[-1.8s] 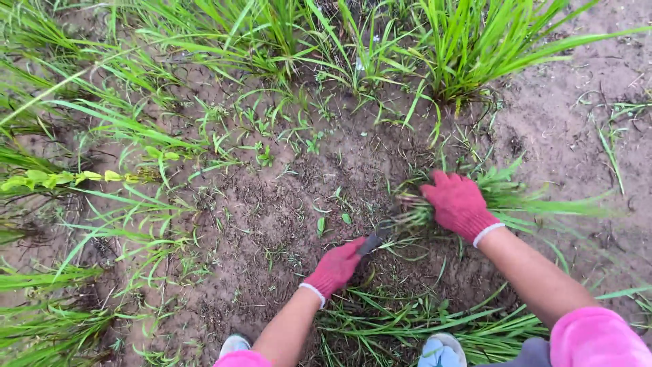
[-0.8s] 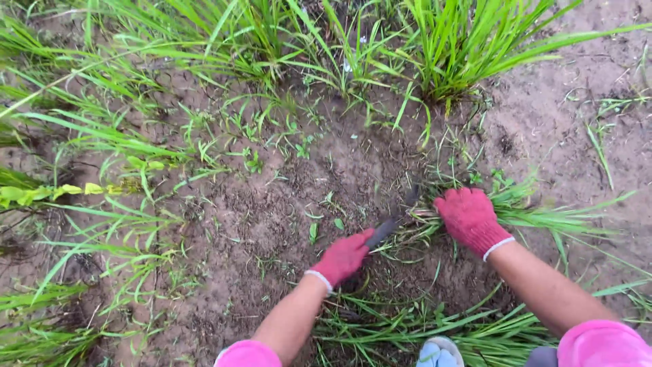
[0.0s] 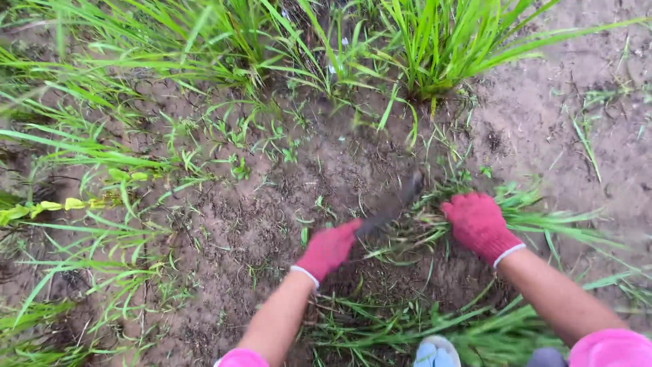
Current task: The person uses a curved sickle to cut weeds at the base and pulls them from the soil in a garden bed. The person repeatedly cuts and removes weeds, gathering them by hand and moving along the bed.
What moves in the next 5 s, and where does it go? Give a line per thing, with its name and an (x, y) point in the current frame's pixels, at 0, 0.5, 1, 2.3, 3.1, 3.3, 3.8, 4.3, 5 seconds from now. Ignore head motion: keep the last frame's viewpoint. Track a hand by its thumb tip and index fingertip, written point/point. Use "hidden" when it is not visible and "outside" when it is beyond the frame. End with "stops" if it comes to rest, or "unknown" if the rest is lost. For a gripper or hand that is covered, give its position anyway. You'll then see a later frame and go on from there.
curved metal sickle: (387, 211) (389, 196) (397, 176) (448, 202) (423, 237) (402, 189) (421, 213) (417, 160) (409, 148)
large bunch of grassy weeds: (504, 217) (507, 211) (536, 230) (558, 244) (568, 225) (545, 213) (557, 276) (569, 277) (567, 273)
left hand: (351, 235)/(359, 221) (356, 232)/(356, 219) (367, 217)/(371, 200) (414, 223)/(418, 214) (395, 255)/(402, 239) (368, 228)/(373, 210) (383, 243)/(387, 228) (397, 218)/(401, 204) (397, 202)/(398, 194)
right hand: (452, 210)/(450, 212) (452, 206)/(447, 196) (476, 220)/(476, 218) (507, 241)/(504, 231) (514, 217)/(513, 207) (484, 206)/(476, 189) (498, 274)/(487, 263) (504, 270)/(501, 259) (503, 265)/(499, 255)

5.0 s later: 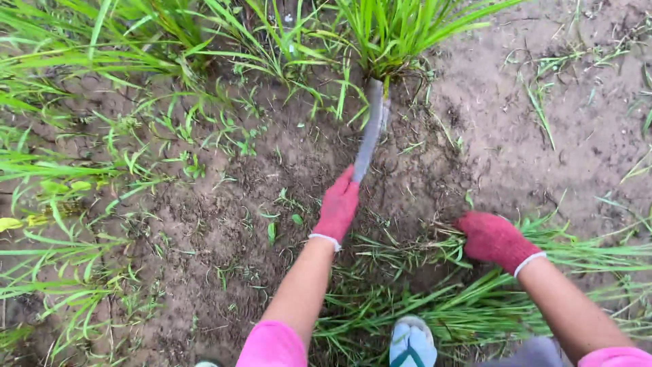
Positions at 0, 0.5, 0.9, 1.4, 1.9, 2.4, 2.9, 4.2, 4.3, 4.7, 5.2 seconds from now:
curved metal sickle: (370, 135) (367, 228) (305, 227) (282, 231) (275, 226) (304, 233) (157, 276) (68, 193) (114, 208) (123, 206) (192, 227)
large bunch of grassy weeds: (525, 245) (514, 243) (485, 229) (408, 220) (353, 265) (392, 264) (383, 263) hidden hidden hidden (247, 280)
small tuft of thin weeds: hidden hidden hidden hidden hidden hidden hidden hidden hidden (165, 177) (203, 164)
left hand: (362, 191)/(362, 182) (318, 253)/(330, 232) (277, 262)/(284, 238) (263, 276)/(263, 257) (263, 282)/(264, 264) (292, 290)/(293, 288) (169, 353)/(184, 341) (105, 230)/(106, 218) (102, 239)/(113, 229) (114, 244)/(121, 230) (173, 258)/(181, 245)
right hand: (467, 243)/(464, 233) (473, 242)/(460, 228) (457, 232)/(448, 216) (411, 209)/(412, 198) (362, 237)/(351, 212) (367, 249)/(351, 236) (361, 241)/(355, 237) (135, 237)/(140, 228) (129, 224)/(128, 218) (175, 187)/(185, 189) (208, 175)/(222, 172)

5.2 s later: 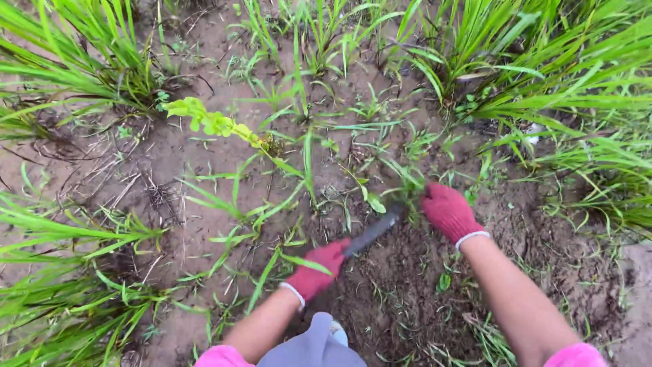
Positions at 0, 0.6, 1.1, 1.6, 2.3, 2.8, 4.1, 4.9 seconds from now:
curved metal sickle: (373, 232) (304, 142) (368, 218) (375, 231) (368, 194) (370, 186) (381, 190) (427, 202)
small tuft of thin weeds: (414, 183) (444, 205) (443, 198) (457, 193) (447, 197) (472, 183) (484, 219) (462, 242)
left hand: (340, 251)/(345, 240) (318, 195)/(317, 181) (340, 244)/(343, 232) (346, 251)/(353, 237) (351, 217)/(353, 201) (343, 220)/(345, 208) (349, 196)/(354, 190) (399, 216)/(407, 202)
right hand: (420, 198)/(424, 200) (446, 231)/(451, 227) (445, 221)/(449, 223) (453, 218)/(459, 213) (446, 223)/(448, 222) (467, 210)/(473, 210) (491, 238)/(491, 239) (470, 266)/(469, 259)

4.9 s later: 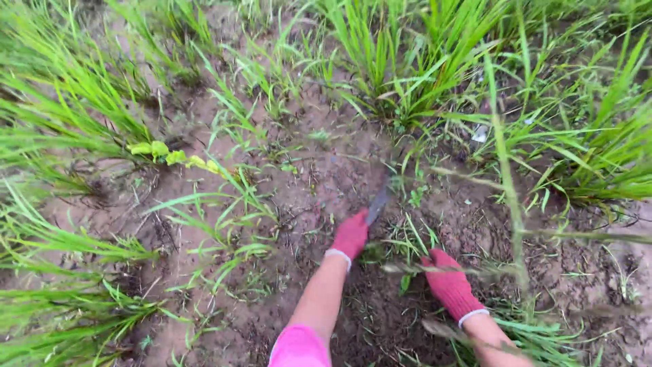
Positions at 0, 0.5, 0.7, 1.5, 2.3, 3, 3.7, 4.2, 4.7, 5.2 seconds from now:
curved metal sickle: (378, 203) (383, 196) (346, 158) (350, 163) (384, 253) (399, 226) (321, 161) (398, 170) (430, 186) (429, 174)
small tuft of thin weeds: (418, 238) (441, 227) (445, 230) (483, 223) (505, 194) (511, 199) (496, 204) (498, 211) (478, 230) (475, 229)
left hand: (353, 218)/(361, 205) (362, 214)/(367, 213) (350, 208)/(351, 202) (355, 216)/(356, 203) (364, 252)/(378, 240) (362, 239)/(365, 238) (335, 193)/(338, 195) (400, 221)/(400, 210) (414, 207)/(413, 196) (418, 194)/(415, 203)
right hand: (425, 259)/(429, 254) (446, 249)/(447, 244) (450, 246)/(452, 249) (481, 245)/(483, 244) (510, 212)/(517, 209) (502, 219)/(502, 215) (487, 225)/(483, 234) (495, 233)/(492, 238) (480, 251)/(482, 253) (476, 251)/(479, 254)

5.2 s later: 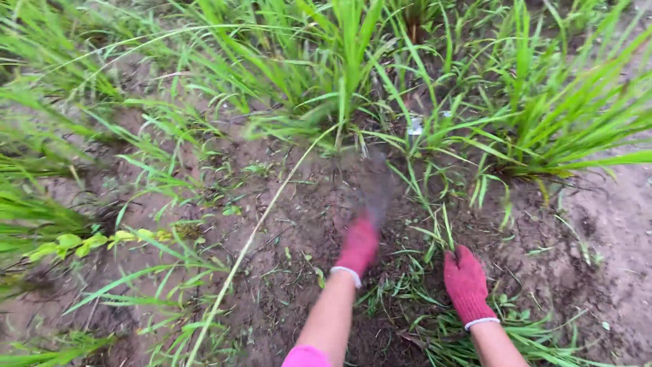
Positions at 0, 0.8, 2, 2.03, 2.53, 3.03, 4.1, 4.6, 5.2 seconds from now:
curved metal sickle: (376, 192) (280, 189) (310, 210) (309, 210) (316, 219) (322, 211) (453, 247) (431, 214) (506, 279)
small tuft of thin weeds: (442, 230) (427, 236) hidden hidden hidden hidden hidden hidden hidden
small handful of grass blades: hidden hidden hidden hidden (417, 258) (418, 219) (509, 250) (525, 253) (532, 246)
left hand: (368, 217)/(371, 223) (308, 221)/(305, 210) (315, 250)/(310, 239) (314, 249)/(309, 239) (324, 263)/(320, 254) (335, 256)/(319, 238) (435, 277)/(435, 261) (427, 246)/(426, 258) (475, 299)/(481, 288)
right hand: (447, 255)/(452, 255) (436, 253)/(443, 247) (332, 159)/(340, 158) (332, 158)/(343, 160) (436, 256)/(435, 255) (447, 218)/(445, 222) (541, 269)/(532, 252) (555, 275)/(552, 267) (564, 268)/(559, 260)

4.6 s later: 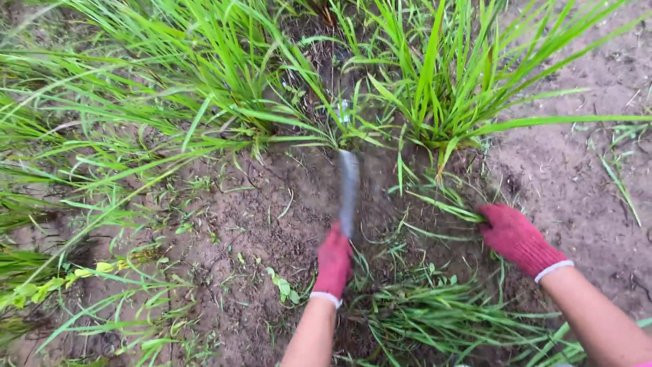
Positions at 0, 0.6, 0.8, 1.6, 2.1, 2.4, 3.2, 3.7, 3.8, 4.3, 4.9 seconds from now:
curved metal sickle: (348, 194) (427, 241) (378, 207) (362, 190) (444, 234) (365, 208) (300, 228) (150, 189) (159, 187) (209, 166) (222, 160)
small handful of grass blades: (455, 210) (456, 203) (474, 202) (452, 187) (461, 253) (457, 221) hidden hidden hidden hidden hidden
left hand: (346, 226)/(353, 235) (399, 265)/(407, 253) (366, 240)/(368, 235) (362, 234)/(353, 220) (418, 268)/(425, 252) (356, 260)/(349, 241) (299, 276)/(295, 258) (134, 214)/(140, 216) (152, 214)/(160, 212) (213, 196)/(220, 188) (219, 191)/(222, 179)
right hand: (482, 226)/(481, 219) (484, 219)/(482, 212) (493, 221)/(492, 211) (477, 199)/(473, 196) (492, 253)/(473, 243) (483, 234)/(474, 221) (416, 208)/(429, 203) (384, 209)/(389, 213) (339, 209)/(345, 219) (240, 189)/(245, 187) (240, 123)/(249, 114)

